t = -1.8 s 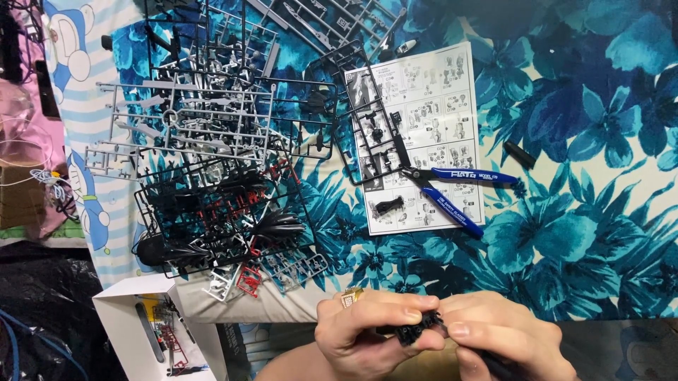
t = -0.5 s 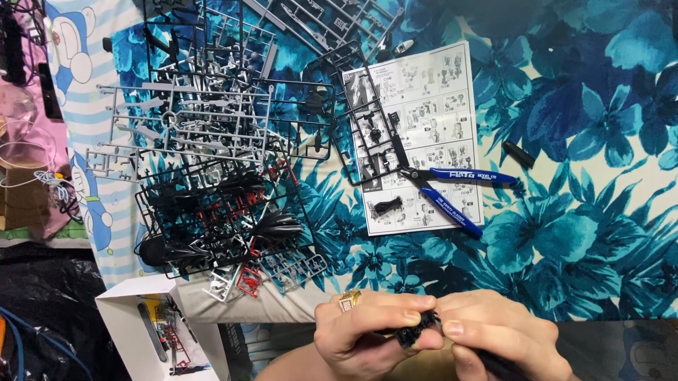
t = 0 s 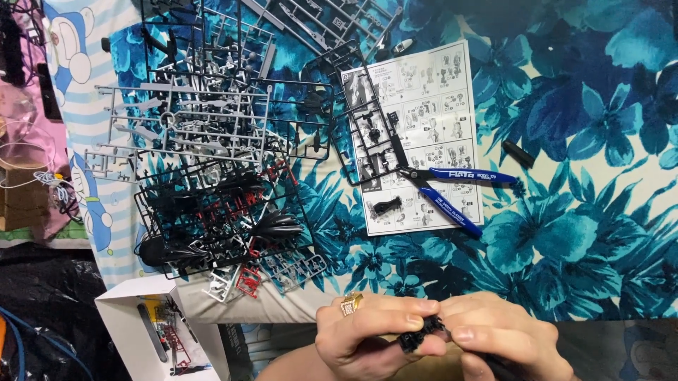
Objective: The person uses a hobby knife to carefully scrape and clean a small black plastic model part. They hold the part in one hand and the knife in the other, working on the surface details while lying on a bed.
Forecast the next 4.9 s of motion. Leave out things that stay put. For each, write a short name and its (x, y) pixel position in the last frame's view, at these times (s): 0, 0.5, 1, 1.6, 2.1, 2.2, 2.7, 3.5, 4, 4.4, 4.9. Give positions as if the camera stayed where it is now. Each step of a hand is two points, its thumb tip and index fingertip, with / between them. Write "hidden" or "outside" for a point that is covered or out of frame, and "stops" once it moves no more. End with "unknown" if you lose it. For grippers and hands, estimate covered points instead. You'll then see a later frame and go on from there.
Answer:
small black plastic model part: (420, 333) (419, 334) (419, 333) (420, 333) (419, 328) (418, 324) (412, 315) (399, 327) (406, 334) (414, 333) (414, 331)
hobby knife with black handle: (496, 365) (495, 365) (494, 364) (494, 364) (506, 365) (510, 363) (516, 354) (500, 362) (498, 370) (499, 371) (507, 356)
left hand: (441, 349)/(416, 321) (440, 349)/(414, 321) (437, 346)/(415, 321) (438, 345)/(415, 320) (442, 349)/(415, 318) (440, 350)/(414, 316) (418, 338)/(408, 303) (408, 355)/(396, 317) (420, 364)/(402, 323) (433, 362)/(410, 325) (425, 361)/(411, 319)
right hand: (461, 354)/(464, 333) (459, 355)/(461, 333) (454, 351)/(458, 331) (451, 349)/(456, 330) (468, 356)/(468, 335) (475, 349)/(475, 331) (482, 338)/(484, 322) (463, 342)/(473, 324) (462, 353)/(465, 337) (457, 359)/(464, 340) (466, 342)/(467, 322)

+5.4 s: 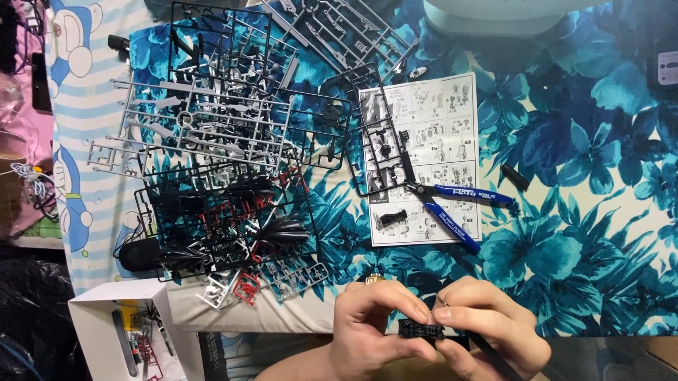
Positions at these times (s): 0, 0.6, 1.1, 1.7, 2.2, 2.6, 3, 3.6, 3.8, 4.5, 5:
small black plastic model part: (421, 330) (428, 329) (429, 322) (430, 318) (434, 316) (434, 318) (435, 318) (435, 316) (433, 311) (435, 310) (433, 322)
hobby knife with black handle: (489, 350) (492, 344) (495, 337) (490, 341) (494, 339) (493, 340) (491, 339) (492, 342) (494, 343) (536, 337) (560, 336)
left hand: (431, 359)/(418, 319) (438, 360)/(423, 320) (437, 341)/(419, 313) (436, 340)/(416, 299) (435, 331)/(424, 299) (433, 334)/(424, 303) (441, 340)/(427, 309) (441, 326)/(431, 306) (441, 323)/(428, 305) (429, 325)/(430, 300) (428, 334)/(435, 311)
right hand: (441, 345)/(443, 313) (446, 337)/(442, 309) (450, 334)/(444, 304) (444, 332)/(446, 303) (444, 331)/(445, 300) (444, 332)/(446, 303) (443, 327)/(438, 298) (446, 324)/(430, 307) (445, 323)/(429, 309) (492, 320)/(484, 297) (495, 341)/(484, 323)

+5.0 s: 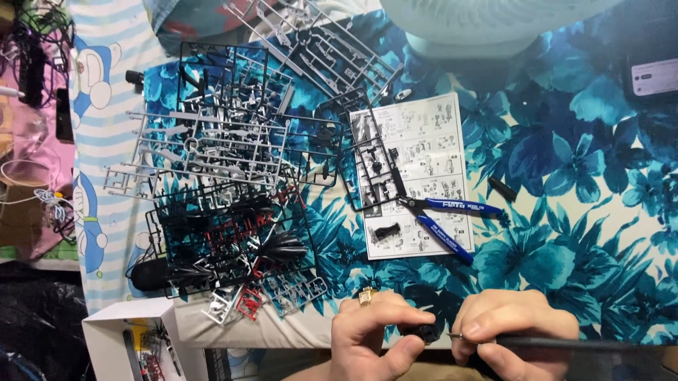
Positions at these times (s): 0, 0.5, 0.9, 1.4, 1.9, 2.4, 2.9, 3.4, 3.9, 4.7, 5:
small black plastic model part: (425, 332) (426, 340) (426, 341) (428, 339) (428, 338) (429, 338) (430, 339) (429, 337) (428, 331) (426, 314) (430, 317)
hobby knife with black handle: (542, 343) (538, 330) (535, 330) (532, 327) (528, 327) (530, 328) (528, 328) (525, 326) (537, 336) (514, 344) (506, 349)
left hand: (420, 344)/(426, 321) (415, 338)/(430, 325) (415, 338)/(430, 327) (418, 335)/(432, 327) (417, 334)/(433, 327) (419, 336)/(434, 328) (420, 334)/(435, 329) (419, 335)/(435, 331) (426, 339)/(439, 320) (415, 322)/(433, 297) (420, 330)/(430, 301)
right hand: (483, 349)/(471, 331) (482, 343)/(476, 324) (476, 347)/(468, 331) (476, 345)/(467, 329) (470, 346)/(463, 332) (474, 346)/(464, 333) (474, 347)/(463, 335) (470, 347)/(461, 335) (491, 340)/(477, 324) (480, 330)/(469, 311) (455, 334)/(462, 313)

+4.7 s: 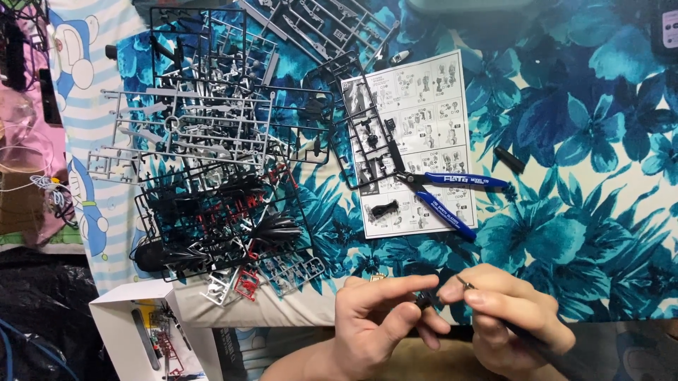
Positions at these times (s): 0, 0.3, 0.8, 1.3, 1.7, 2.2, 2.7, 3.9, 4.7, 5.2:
small black plastic model part: (426, 301) (429, 304) (427, 317) (421, 321) (425, 328) (426, 331) (428, 323) stops
hobby knife with black handle: (521, 333) (513, 338) (504, 353) (497, 355) (493, 360) (492, 360) (519, 342) (513, 336) (514, 338) (503, 358)
left hand: (413, 309)/(433, 282) (419, 318)/(430, 287) (407, 315)/(433, 303) (403, 313)/(428, 312) (412, 319)/(432, 316) (413, 321)/(432, 316) (412, 317)/(429, 308) (438, 348)/(421, 307) (438, 338)/(422, 313) (437, 338)/(420, 313)
right hand: (483, 318)/(473, 297) (457, 321)/(465, 300) (466, 337)/(470, 306) (454, 352)/(471, 329) (451, 360)/(467, 334) (452, 360)/(466, 336) (485, 333)/(480, 311) (455, 331)/(467, 295) (463, 331)/(473, 294) (478, 357)/(479, 328)

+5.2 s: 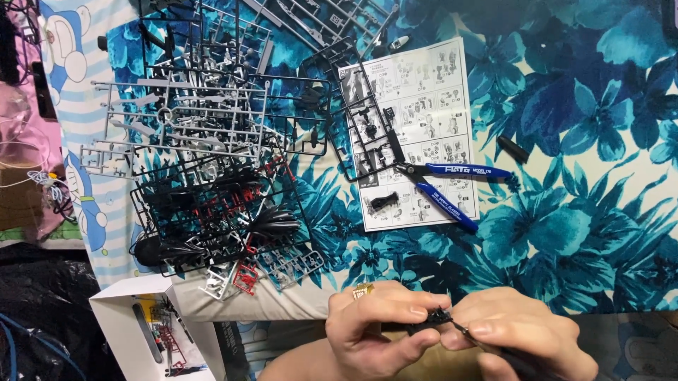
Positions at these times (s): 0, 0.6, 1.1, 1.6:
right hand: (480, 357)/(481, 328) (469, 358)/(478, 330) stops

